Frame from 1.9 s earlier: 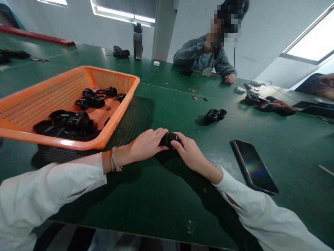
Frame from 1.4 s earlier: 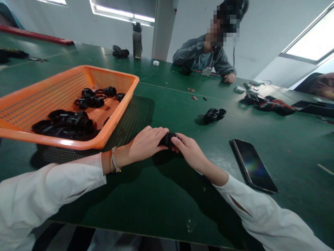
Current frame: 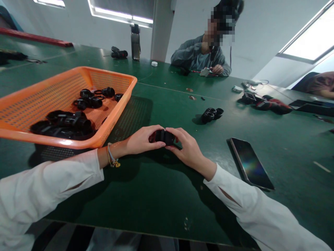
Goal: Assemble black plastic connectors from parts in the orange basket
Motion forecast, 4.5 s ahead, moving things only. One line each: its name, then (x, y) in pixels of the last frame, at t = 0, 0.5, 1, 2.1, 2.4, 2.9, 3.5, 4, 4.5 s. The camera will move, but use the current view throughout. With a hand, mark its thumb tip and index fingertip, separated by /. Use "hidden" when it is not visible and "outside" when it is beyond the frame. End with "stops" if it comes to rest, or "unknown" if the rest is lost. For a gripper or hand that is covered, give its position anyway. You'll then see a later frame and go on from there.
black plastic connector: (165, 137) (166, 139) (166, 139) (165, 137) (164, 137) (168, 130) (169, 132) (165, 128) (167, 129)
left hand: (166, 144)/(165, 135) (166, 143)/(165, 137) (166, 143)/(165, 138) (165, 146)/(164, 137) (166, 144)/(164, 136) (166, 141)/(169, 128) (168, 132)/(170, 133) (159, 115)/(162, 132) (162, 119)/(162, 128)
right hand: (166, 145)/(163, 130) (164, 146)/(163, 131) (165, 144)/(164, 133) (167, 138)/(164, 137) (167, 134)/(168, 142) (167, 132)/(168, 128) (175, 124)/(169, 129) (172, 120)/(165, 123) (173, 121)/(164, 125)

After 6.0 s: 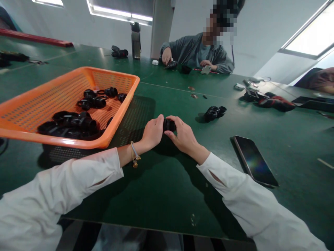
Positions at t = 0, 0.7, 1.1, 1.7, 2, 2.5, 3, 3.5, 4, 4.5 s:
left hand: (161, 115)/(165, 128) (159, 115)/(164, 125) (161, 116)/(165, 126) (163, 114)/(165, 128) (159, 117)/(165, 125) (162, 115)/(165, 124) (173, 124)/(170, 128) (174, 126)/(172, 121) (172, 128)/(171, 121) (173, 130)/(171, 125)
right hand: (164, 130)/(164, 121) (166, 122)/(166, 121) (166, 127)/(166, 120) (166, 133)/(164, 120) (165, 130)/(165, 122) (167, 129)/(166, 120) (172, 128)/(172, 120) (173, 123)/(172, 121) (173, 126)/(171, 121) (173, 128)/(170, 120)

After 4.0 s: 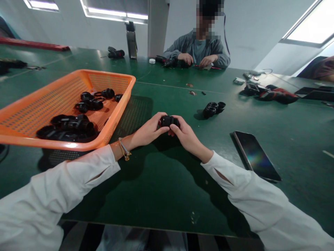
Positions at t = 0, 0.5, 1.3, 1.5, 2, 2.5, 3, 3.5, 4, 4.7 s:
left hand: (168, 127)/(167, 120) (169, 129)/(168, 124) (169, 130)/(168, 126) (170, 131)/(168, 126) (170, 130)/(167, 127) (168, 131)/(168, 122) (169, 131)/(168, 124) (169, 125)/(166, 126) (169, 126)/(165, 129) (170, 129)/(168, 125)
right hand: (169, 125)/(168, 120) (170, 127)/(167, 119) (169, 126)/(167, 123) (170, 125)/(167, 124) (170, 123)/(167, 121) (168, 120)/(168, 126) (169, 116)/(170, 128) (168, 129)/(166, 119) (168, 129)/(167, 120) (169, 123)/(168, 122)

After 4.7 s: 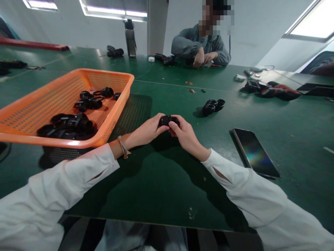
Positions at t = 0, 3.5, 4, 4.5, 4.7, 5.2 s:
black plastic connector: (169, 121) (213, 108) stops
black plastic connector: hidden (89, 112) (87, 113) (90, 104) (92, 100) (165, 117)
left hand: (169, 126)/(167, 123) (84, 119)/(91, 115) (81, 123)/(90, 117) unknown
right hand: (168, 121)/(167, 120) (203, 111)/(211, 108) (203, 111)/(211, 108) (203, 111)/(211, 109) (204, 111)/(213, 107) (173, 131)/(172, 115)

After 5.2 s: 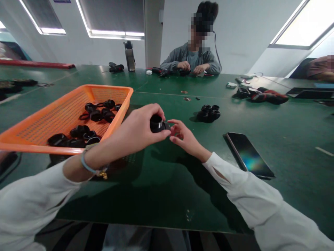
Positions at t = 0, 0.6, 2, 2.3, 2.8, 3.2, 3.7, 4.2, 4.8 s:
black plastic connector: (159, 125) (165, 130) stops
left hand: (166, 130)/(159, 122) (162, 135)/(160, 129) (163, 137)/(158, 129) (162, 137)/(158, 129) stops

